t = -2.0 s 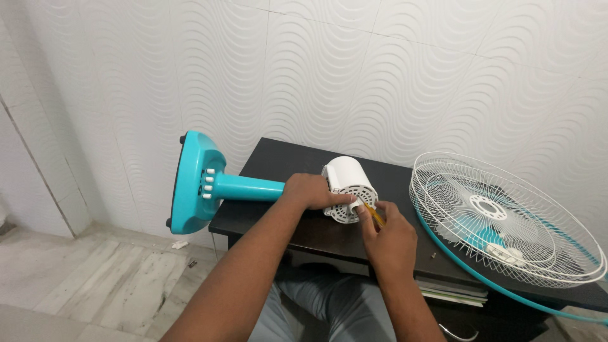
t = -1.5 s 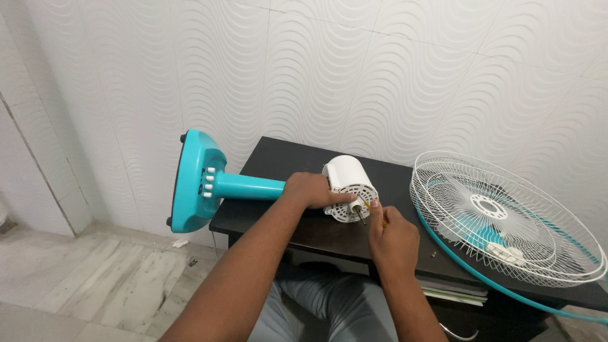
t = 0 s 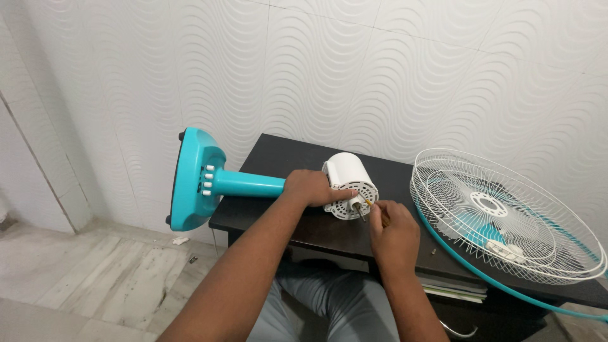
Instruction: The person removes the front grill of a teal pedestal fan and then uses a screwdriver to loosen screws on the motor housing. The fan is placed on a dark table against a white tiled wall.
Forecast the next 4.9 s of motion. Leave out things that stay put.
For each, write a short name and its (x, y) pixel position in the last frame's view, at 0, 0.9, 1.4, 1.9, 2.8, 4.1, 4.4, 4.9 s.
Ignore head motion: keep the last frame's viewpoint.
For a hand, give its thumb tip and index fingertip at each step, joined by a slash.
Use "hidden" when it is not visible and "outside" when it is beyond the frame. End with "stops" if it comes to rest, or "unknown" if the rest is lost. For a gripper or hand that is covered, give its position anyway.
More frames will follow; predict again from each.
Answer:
yellow-handled screwdriver: (375, 208) (380, 212) (376, 210) (375, 215) (378, 178) (380, 178) (398, 186) (450, 231)
right hand: (374, 205)/(376, 205) (371, 203)/(375, 207) (366, 205)/(375, 203) (366, 211)/(374, 207) (356, 191)/(363, 196) (358, 188)/(366, 196) (380, 201)/(382, 205) (431, 242)/(432, 230)

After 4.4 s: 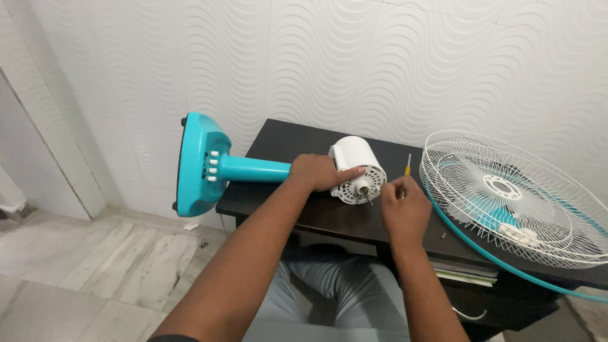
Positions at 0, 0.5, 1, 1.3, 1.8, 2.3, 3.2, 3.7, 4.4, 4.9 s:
yellow-handled screwdriver: (408, 171) (462, 216) (498, 252) (479, 241) (466, 233) (464, 234) (467, 236) (461, 234) stops
left hand: (364, 173)/(329, 175) (361, 172)/(328, 176) (359, 176)/(322, 185) stops
right hand: (388, 186)/(391, 191) (441, 227)/(443, 216) (472, 261)/(478, 258) (454, 253)/(460, 250) (444, 246)/(446, 241) (443, 245)/(445, 241) (443, 247)/(449, 241) (444, 243)/(447, 231) stops

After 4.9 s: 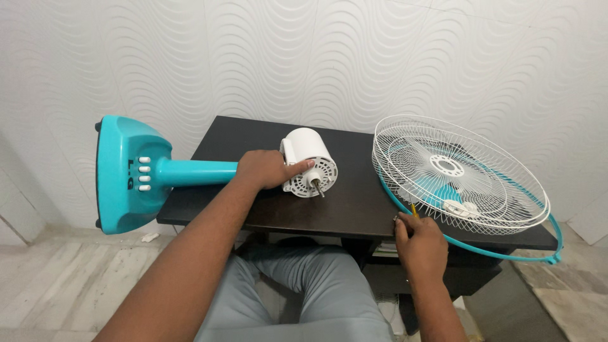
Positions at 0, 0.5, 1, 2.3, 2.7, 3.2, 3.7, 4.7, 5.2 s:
yellow-handled screwdriver: (415, 212) (415, 212) (412, 215) (420, 215) (422, 212) (424, 214) (417, 211) (412, 210) (330, 210)
right hand: (398, 222)/(402, 215) (401, 225)/(404, 221) (401, 232)/(401, 224) (405, 230)/(407, 227) (405, 228)/(407, 226) (408, 228)/(407, 222) (402, 225)/(402, 217) (397, 226)/(397, 227) (332, 218)/(340, 206)

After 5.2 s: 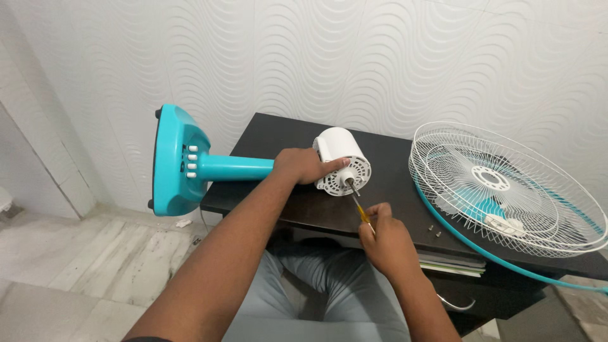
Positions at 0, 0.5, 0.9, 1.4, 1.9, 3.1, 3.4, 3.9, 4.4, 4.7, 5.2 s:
yellow-handled screwdriver: (363, 215) (351, 192) (350, 194) (353, 193) (354, 192) (353, 192) (358, 195) (361, 195) (357, 193) (365, 196) (365, 194)
left hand: (349, 164)/(316, 169) (344, 158)/(311, 170) (344, 162)/(311, 168) (335, 171)/(314, 164) (336, 170)/(314, 165) stops
right hand: (365, 223)/(373, 211) (357, 194)/(355, 197) (361, 193)/(352, 200) (359, 197)/(355, 198) (358, 196)/(357, 197) (352, 198)/(355, 190) (352, 196)/(358, 195) (356, 194)/(361, 197) (370, 186)/(367, 192) (357, 191)/(369, 191) (360, 194)/(361, 189)

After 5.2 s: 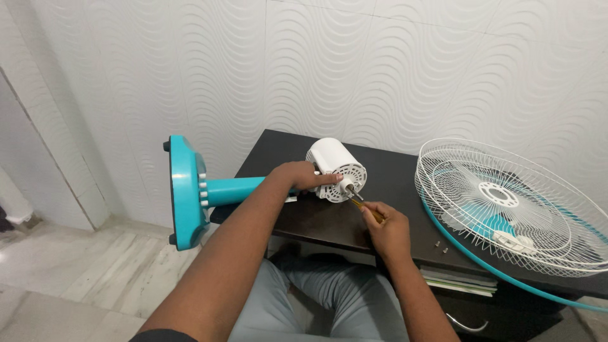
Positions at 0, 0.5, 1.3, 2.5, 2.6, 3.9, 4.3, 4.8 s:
right hand: (364, 209)/(365, 203) (362, 207)/(362, 207) (362, 208)/(364, 207) (360, 207)/(364, 207) (362, 205)/(365, 217) (361, 215)/(362, 207) stops

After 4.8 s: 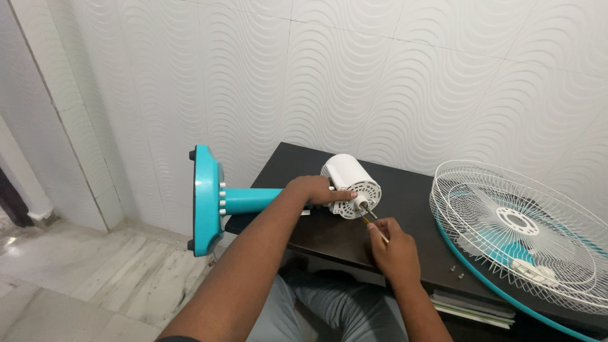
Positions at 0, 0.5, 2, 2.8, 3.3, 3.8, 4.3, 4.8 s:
yellow-handled screwdriver: (374, 229) (377, 230) (380, 232) (377, 231) (378, 231) (403, 217) (391, 211) (380, 206)
right hand: (371, 224)/(376, 223) (371, 233)/(379, 223) (372, 231)/(377, 225) (371, 227)/(379, 217) (373, 231)/(377, 224) (398, 229)/(386, 225) (353, 211)/(365, 216) (356, 211)/(364, 215)

